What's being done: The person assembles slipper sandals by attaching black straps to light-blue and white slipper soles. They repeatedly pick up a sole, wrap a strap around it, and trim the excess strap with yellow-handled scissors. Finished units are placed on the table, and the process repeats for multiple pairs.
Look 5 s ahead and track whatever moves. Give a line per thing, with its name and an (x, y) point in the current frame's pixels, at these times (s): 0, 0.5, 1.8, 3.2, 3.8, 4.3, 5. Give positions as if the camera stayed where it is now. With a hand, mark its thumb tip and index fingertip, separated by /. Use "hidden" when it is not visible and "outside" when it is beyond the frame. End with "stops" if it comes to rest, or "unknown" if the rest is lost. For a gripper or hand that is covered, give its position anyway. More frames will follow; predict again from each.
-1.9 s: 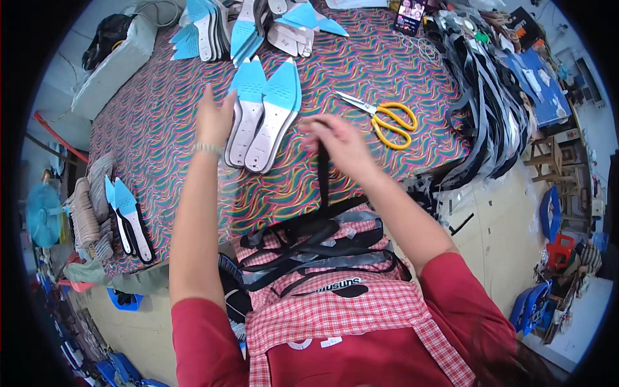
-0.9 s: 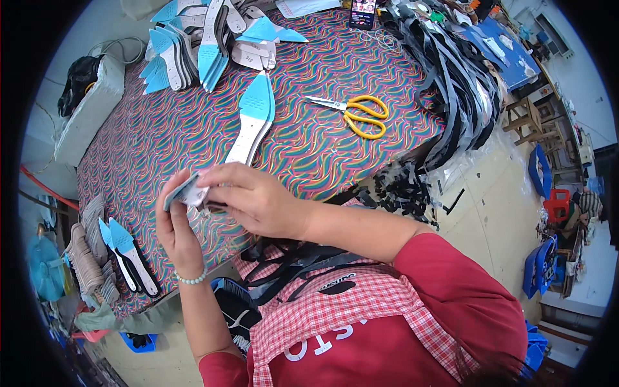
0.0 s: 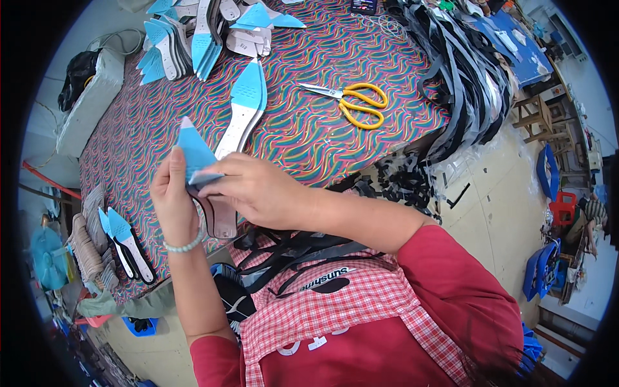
light-blue and white sole: (213, 196) (295, 196) (207, 227) (183, 200) (164, 234) (215, 236) (210, 238)
light-blue and white sole: (201, 164) (184, 148) (184, 153) stops
long black strap: (285, 240) (288, 226) (243, 226) (233, 223) (222, 215) (223, 214) (236, 220)
left hand: (173, 151)/(187, 157) (153, 140)/(161, 147) (201, 216)/(199, 205) (204, 202)/(204, 182) (150, 219)/(167, 212) (212, 242)/(197, 225) (198, 226)/(199, 200)
right hand: (224, 202)/(204, 197) (320, 233)/(310, 230) (217, 213)/(218, 202) (229, 209)/(231, 195) (237, 217)/(218, 195) (232, 220)/(219, 203) (216, 232)/(215, 222)

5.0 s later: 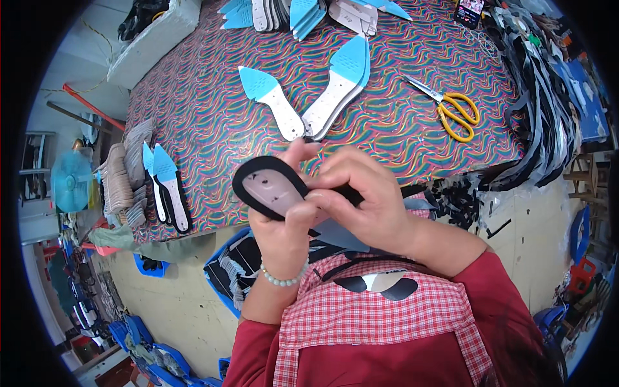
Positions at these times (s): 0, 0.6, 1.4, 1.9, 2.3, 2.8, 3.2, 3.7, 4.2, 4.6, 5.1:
light-blue and white sole: (295, 203) (307, 205) (263, 209) (307, 181) (305, 183) (297, 175) (321, 231) (226, 160) (218, 152) stops
light-blue and white sole: (273, 100) (273, 100) (273, 100) (273, 100) (273, 100) (273, 100) (273, 100) (273, 100) (293, 104) (260, 184) (303, 202)
yellow-handled scissors: (446, 104) (446, 104) (446, 104) (452, 124) (382, 212) (441, 101) (445, 98) stops
long black strap: (343, 193) (350, 199) (307, 222) (340, 163) (335, 163) (372, 208) (372, 208) (339, 182) (339, 155) (343, 156) (343, 210)
left hand: (302, 188)/(303, 159) (291, 180)/(311, 165) (256, 230)/(273, 218) (299, 159)/(319, 147) (298, 160)/(325, 149) (317, 170)/(331, 155) (212, 229)/(254, 138) (236, 194)/(238, 178) (266, 81)/(248, 76) (231, 150)/(252, 132) (294, 180)/(302, 164)
right hand: (317, 201)/(319, 189) (327, 204)/(332, 195) (344, 207)/(331, 189) (450, 143)/(457, 115) (368, 237)/(367, 180) (426, 132)/(421, 116) (339, 209)/(343, 218) (345, 153)/(355, 145) (321, 99)/(319, 97) (334, 120)/(318, 123) (332, 184)/(330, 174)

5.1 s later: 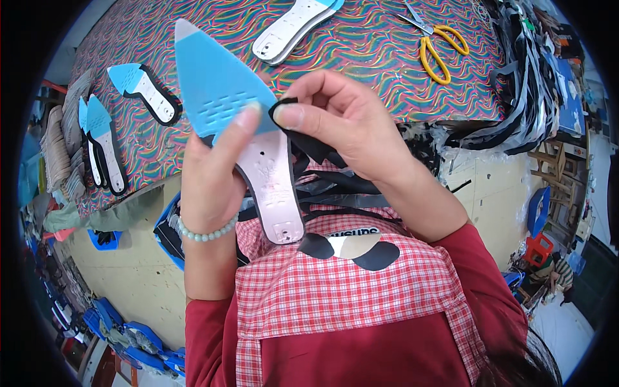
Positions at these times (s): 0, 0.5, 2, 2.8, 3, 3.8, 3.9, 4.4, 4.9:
light-blue and white sole: (247, 131) (249, 75) (154, 95) (262, 105) (257, 140) (215, 109) (235, 116) (255, 99) (237, 129)
long black strap: (308, 140) (304, 115) (271, 119) (293, 88) (287, 103) (310, 123) (316, 131) (293, 125) (272, 124)
left hand: (236, 105)/(249, 87) (240, 102)/(237, 81) (198, 68)/(258, 64) (243, 127)/(240, 88) (261, 149)/(266, 118) (210, 99)/(253, 87) (200, 95)/(249, 90) (245, 101)/(268, 89) (247, 129)/(270, 91)
right hand: (290, 106)/(287, 96) (282, 92)/(286, 79) (297, 98)/(281, 61) (316, 115)/(304, 78) (311, 123)/(283, 70) (271, 137)/(275, 122) (280, 144)/(286, 132) (297, 126)/(296, 122) (271, 153)/(269, 128)

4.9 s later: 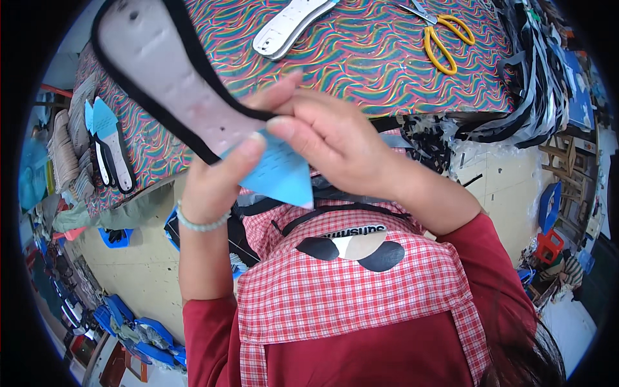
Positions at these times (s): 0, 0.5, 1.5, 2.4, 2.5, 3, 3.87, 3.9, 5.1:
light-blue and white sole: (213, 121) (232, 95) (201, 115) (223, 149) (210, 166) (148, 93) (116, 93) stops
light-blue and white sole: (295, 17) (295, 17) (295, 17) (295, 17) (295, 17) (295, 17) (299, 16) (298, 14) (231, 124)
yellow-handled scissors: (437, 27) (439, 30) (318, 148) (422, 29) stops
long black strap: (271, 118) (288, 101) (275, 104) (285, 81) (285, 81) (287, 87) (322, 101) (322, 102) (295, 137)
left hand: (245, 123)/(269, 86) (227, 90)/(253, 76) (214, 95)/(248, 74) (113, 94)/(181, 27) (116, 108)/(196, 24) (189, 116)/(184, 72) (306, 11)/(281, 12) (307, 10)/(281, 11) (235, 105)/(241, 86)
right hand: (273, 147)/(270, 122) (444, 52)/(456, 33) (303, 183)/(303, 114) (307, 129)/(315, 129) (297, 136)/(296, 147) (294, 52)/(319, 37) (307, 50)/(294, 42) (309, 48)/(295, 39) (287, 104)/(285, 87)

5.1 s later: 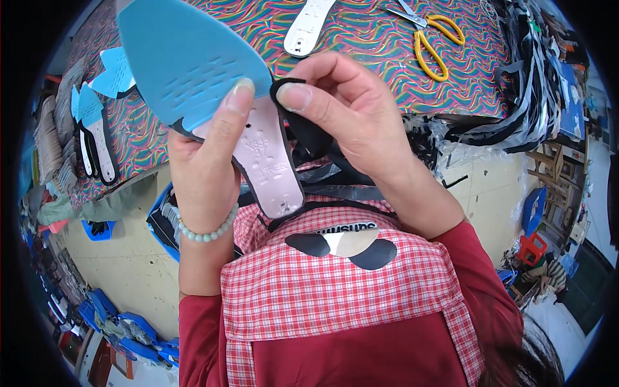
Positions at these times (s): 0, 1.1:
light-blue and white sole: (227, 111) (200, 108)
long black strap: (305, 131) (268, 119)
left hand: (230, 92)/(238, 72) (135, 71)/(197, 21)
right hand: (289, 94)/(288, 76) (276, 133)/(274, 128)

